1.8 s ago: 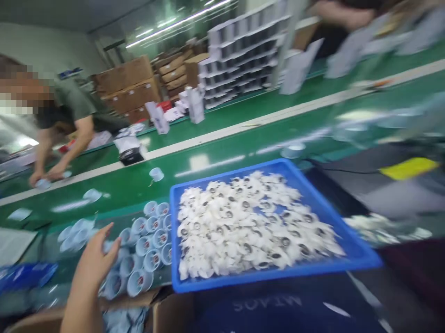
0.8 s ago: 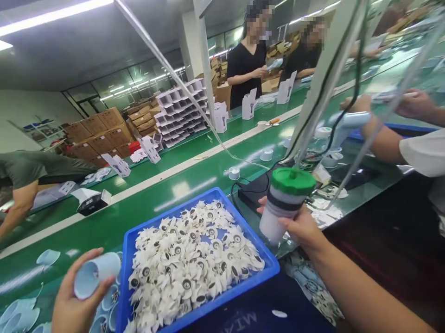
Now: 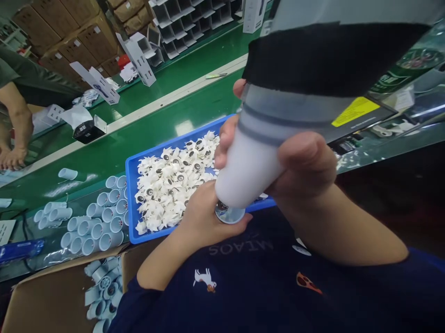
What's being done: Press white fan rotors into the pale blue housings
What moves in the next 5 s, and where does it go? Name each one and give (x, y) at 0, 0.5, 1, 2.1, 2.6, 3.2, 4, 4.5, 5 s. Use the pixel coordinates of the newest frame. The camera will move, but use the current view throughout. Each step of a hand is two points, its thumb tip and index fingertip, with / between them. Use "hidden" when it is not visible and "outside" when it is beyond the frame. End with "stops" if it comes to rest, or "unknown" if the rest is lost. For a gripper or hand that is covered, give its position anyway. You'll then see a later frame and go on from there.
pale blue fan housing: (230, 212) (221, 207) (145, 193) (143, 196) (143, 191) (186, 199) (203, 198) (198, 185) (170, 154)
white fan rotor: hidden hidden hidden hidden (198, 169) (202, 186) (205, 197) (199, 185) (171, 153)
left hand: (245, 211)/(233, 201) (231, 221)/(221, 181) (163, 190)/(138, 180) (163, 190)/(137, 184) (161, 191)/(129, 181) (195, 206)/(184, 179) (207, 199)/(205, 176) (211, 195)/(196, 161) (186, 168)/(170, 146)

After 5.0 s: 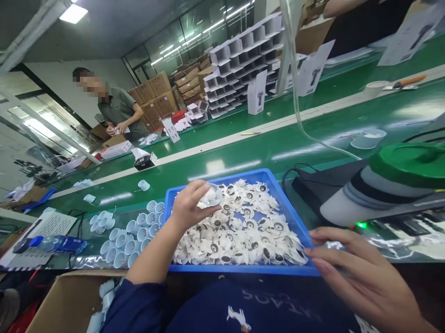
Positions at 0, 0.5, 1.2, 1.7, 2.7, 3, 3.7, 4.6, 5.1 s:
pale blue fan housing: (210, 196) (220, 200) (234, 235) (239, 235) (237, 231) (233, 238) (251, 217) (231, 207) (234, 196)
white fan rotor: (211, 195) (221, 200) hidden hidden hidden hidden hidden (232, 207) (235, 197)
left hand: (221, 210)/(212, 191) (227, 208)/(225, 193) (246, 252)/(248, 222) (251, 246)/(251, 222) (247, 241)/(246, 215) (244, 248)/(248, 224) (251, 222)/(257, 203) (242, 220)/(238, 203) (248, 213)/(236, 195)

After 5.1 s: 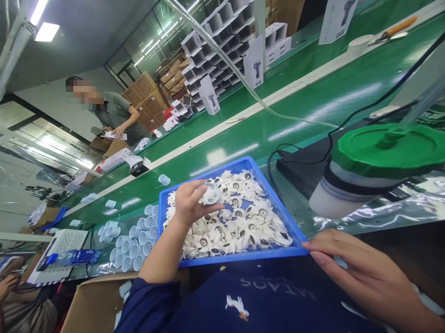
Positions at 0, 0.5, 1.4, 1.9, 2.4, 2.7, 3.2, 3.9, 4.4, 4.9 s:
white dispenser bottle with green lid: (365, 174) (365, 174) (365, 174) (365, 174) (365, 174) (348, 158) (305, 173) (226, 224) (245, 195) (289, 179)
pale blue fan housing: (209, 193) (206, 192) (240, 155) (211, 208) (198, 223) (210, 224) (234, 243) (239, 270) (248, 259) (184, 219)
left hand: (225, 207)/(209, 192) (219, 202)/(205, 192) (200, 223)/(184, 202) (211, 235)/(193, 202) (211, 237)/(189, 210) (223, 240)/(200, 211) (250, 265)/(235, 224) (270, 296)/(247, 262) (268, 289)/(254, 230) (195, 222)/(180, 206)
right hand: (313, 250)/(304, 249) (305, 246)/(296, 248) (236, 157)/(234, 142) (215, 192)/(210, 190) unknown

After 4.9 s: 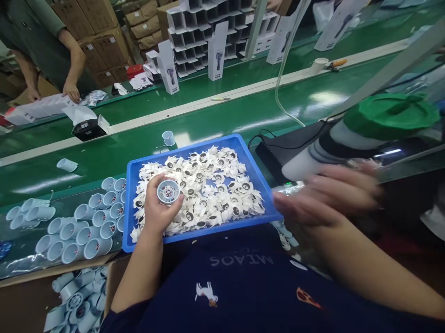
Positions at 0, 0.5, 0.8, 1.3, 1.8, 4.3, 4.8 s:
pale blue fan housing: (168, 191) (176, 199) (163, 198) (202, 202) (211, 201) hidden hidden
pale blue fan housing: (168, 138) (168, 138) (168, 138) (168, 138) (168, 138) (168, 138) (215, 118)
white fan rotor: hidden hidden (221, 154) (224, 192) (212, 198) hidden hidden
left hand: (182, 195)/(164, 176) (186, 203)/(176, 186) (177, 200)/(160, 184) (208, 211)/(205, 183) (214, 206)/(211, 181) unknown
right hand: (247, 169)/(249, 161) (225, 154)/(224, 153) (220, 155)/(217, 153) (229, 193)/(219, 187) (216, 203)/(223, 204) unknown

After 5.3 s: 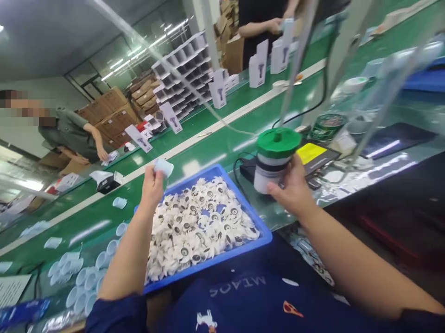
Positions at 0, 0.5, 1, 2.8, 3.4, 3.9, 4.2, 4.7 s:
white dispenser bottle with green lid: (274, 162) (291, 154) (202, 192) (217, 191) stops
pale blue fan housing: (163, 167) (200, 246) (240, 261) (154, 246) (159, 232) (197, 240) (200, 240) (197, 235)
white fan rotor: hidden hidden hidden hidden hidden (178, 228) (174, 242) (171, 239)
left hand: (163, 171)/(160, 170) (191, 261)/(182, 229) (235, 271)/(221, 245) (141, 248)/(126, 236) (139, 242)/(125, 234) (176, 259)/(165, 231) (184, 252)/(172, 229) (183, 245)/(168, 223)
right hand: (264, 185)/(282, 154) (287, 151)/(265, 154) (200, 209)/(194, 175) unknown

